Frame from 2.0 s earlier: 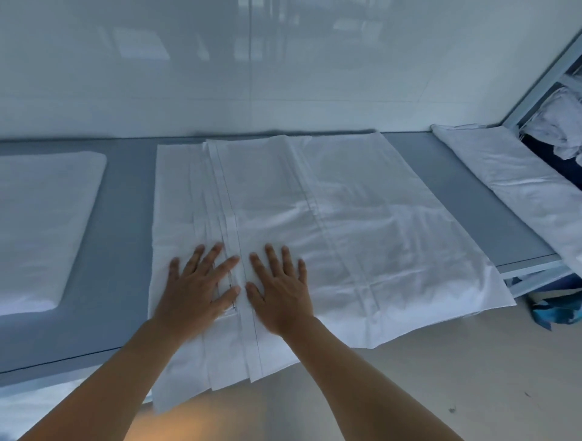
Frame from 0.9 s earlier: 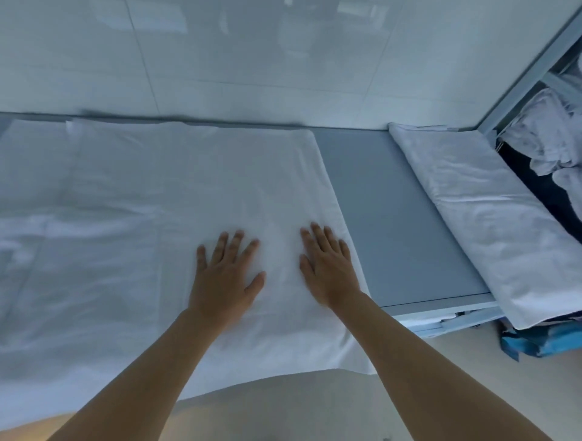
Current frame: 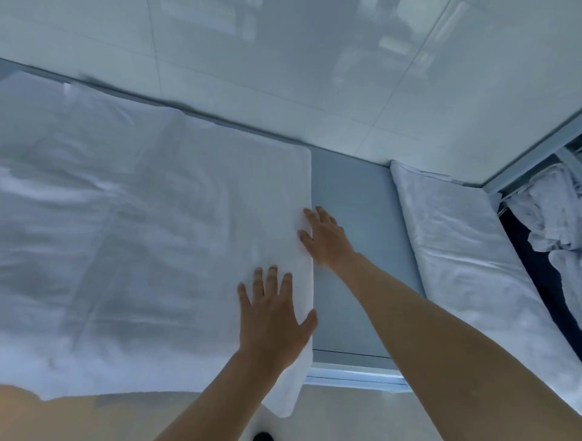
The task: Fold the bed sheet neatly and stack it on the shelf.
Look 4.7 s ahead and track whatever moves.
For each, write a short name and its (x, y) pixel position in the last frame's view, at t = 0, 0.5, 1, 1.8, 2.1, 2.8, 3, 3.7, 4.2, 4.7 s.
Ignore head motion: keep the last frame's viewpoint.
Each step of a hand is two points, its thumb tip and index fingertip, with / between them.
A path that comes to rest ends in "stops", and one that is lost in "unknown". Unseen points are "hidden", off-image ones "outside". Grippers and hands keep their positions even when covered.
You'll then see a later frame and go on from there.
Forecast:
white bed sheet: (136, 241) (135, 241) (120, 240) outside outside (39, 232) (63, 239) (149, 266) (123, 257) (126, 258)
left hand: (313, 307)/(287, 273) (298, 303)/(286, 276) (282, 308)/(285, 294) (34, 236)/(26, 234) outside outside outside outside outside outside
right hand: (301, 231)/(309, 209) (293, 196)/(306, 179) (298, 184)/(296, 171) (179, 89)/(173, 84) (4, 10)/(12, 6) (27, 188)/(52, 163) (61, 198)/(84, 173) (39, 225)/outside outside (56, 210)/(71, 184)

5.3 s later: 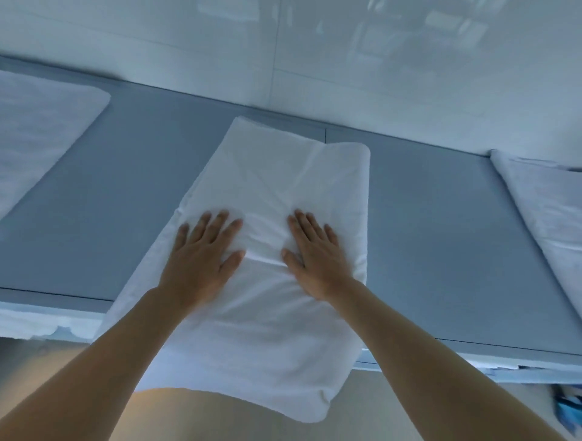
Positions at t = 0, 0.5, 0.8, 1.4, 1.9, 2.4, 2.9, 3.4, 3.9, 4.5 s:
white bed sheet: (264, 264) (293, 268) (300, 276) (312, 273) (315, 282) (391, 84) (311, 258) (313, 254) (298, 255) (156, 216)
left hand: (239, 251)/(236, 220) (274, 286)/(261, 253) (272, 276)/(265, 239) (264, 350)/(270, 287) (234, 344)/(267, 294) (263, 72)/outside (282, 309)/(280, 270) (299, 252)/(298, 221) (275, 242)/(281, 216) (118, 232)/(138, 202)
right hand: (286, 248)/(294, 216) (329, 283)/(323, 249) (349, 275)/(345, 244) (357, 353)/(365, 291) (394, 361)/(376, 314) (538, 131)/(528, 64) (362, 314)/(360, 278) (360, 241)/(364, 214) (346, 255)/(359, 227) (194, 241)/(201, 234)

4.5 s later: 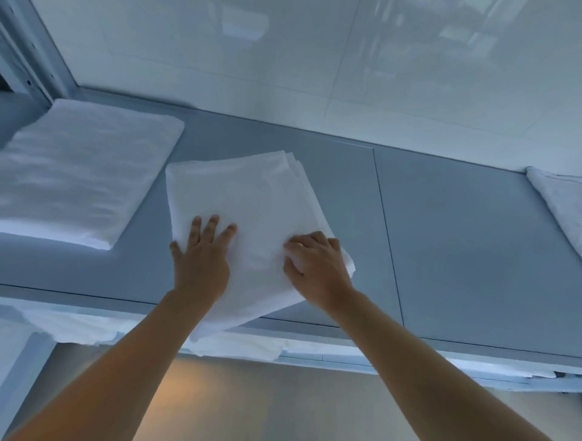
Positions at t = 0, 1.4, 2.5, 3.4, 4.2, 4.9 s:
white bed sheet: (250, 236) (248, 220) (121, 187) (230, 212) (224, 195) (224, 195)
folded white bed sheet: (82, 173) (82, 173) (82, 173) (120, 244) hidden hidden
left hand: (217, 251)/(230, 223) (178, 205)/(180, 179) (7, 173)/(9, 155) (193, 218)/(189, 197) (372, 229)/(367, 204) outside
right hand: (289, 259)/(288, 253) (271, 222)/(290, 198) (95, 182)/(133, 163) (268, 229)/(291, 205) (419, 243)/(435, 220) outside

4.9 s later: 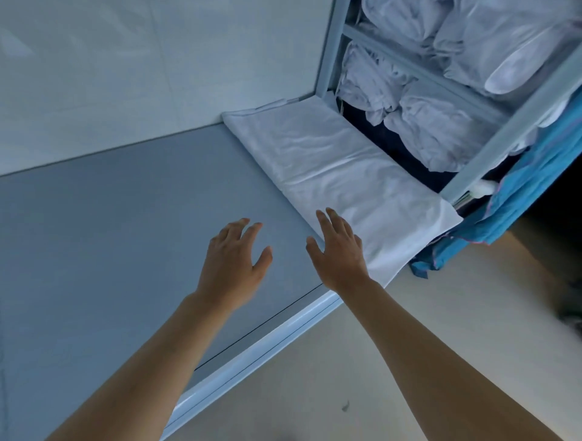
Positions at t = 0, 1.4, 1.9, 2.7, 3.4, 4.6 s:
white bed sheet: (341, 177) (311, 199) (238, 231) (137, 293) (161, 298) (123, 354)
left hand: (266, 249)/(257, 226) (307, 247)/(299, 219) (211, 308)/(207, 272) (61, 394)/(68, 344) (87, 293)/(62, 267) outside/(49, 416)
right hand: (310, 236)/(320, 211) (312, 239)/(308, 215) (219, 296)/(217, 264) (105, 367)/(109, 324) (175, 246)/(168, 218) (198, 402)/(148, 346)

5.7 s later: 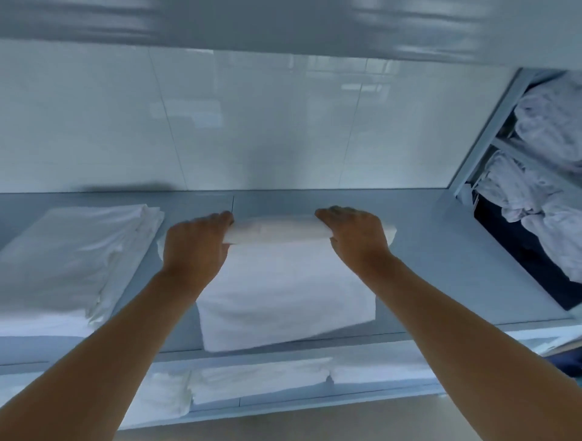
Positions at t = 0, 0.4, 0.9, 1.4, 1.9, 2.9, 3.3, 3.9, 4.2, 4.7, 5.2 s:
white bed sheet: (282, 273) (287, 247) (277, 293) (282, 284) (280, 294) (247, 308) (221, 315) (164, 296) (96, 252) (45, 267) (49, 267)
left hand: (219, 245)/(221, 233) (227, 298)/(238, 279) (277, 325)/(272, 301) (264, 301)/(268, 280) (264, 304)/(260, 285) (213, 288)/(210, 271) (191, 300)/(176, 278) (130, 278)/(129, 248) (52, 234)/(47, 203) outside/(1, 244) (6, 250)/(11, 251)
right hand: (339, 230)/(319, 213) (352, 279)/(331, 256) (298, 292)/(296, 269) (301, 263)/(301, 243) (303, 283)/(316, 264) (276, 286)/(302, 272) (257, 293)/(283, 280) (210, 278)/(233, 263) (143, 226)/(169, 209) (80, 253)/(115, 242) (70, 250)/(133, 242)

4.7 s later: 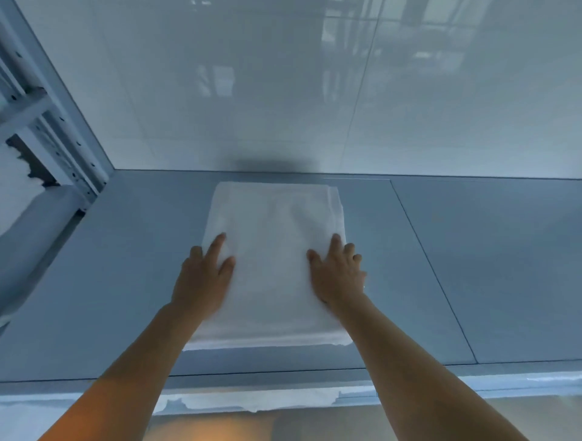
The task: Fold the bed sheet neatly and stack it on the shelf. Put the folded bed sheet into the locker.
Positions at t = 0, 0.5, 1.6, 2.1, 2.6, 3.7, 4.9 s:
white bed sheet: (273, 264) (274, 263) (467, 372) outside outside hidden outside
left hand: (229, 259)/(220, 235) (244, 245)/(219, 241) (444, 376)/(391, 365) outside outside unknown
right hand: (312, 250)/(335, 237) (305, 247)/(344, 237) (501, 365)/(541, 318) outside outside unknown

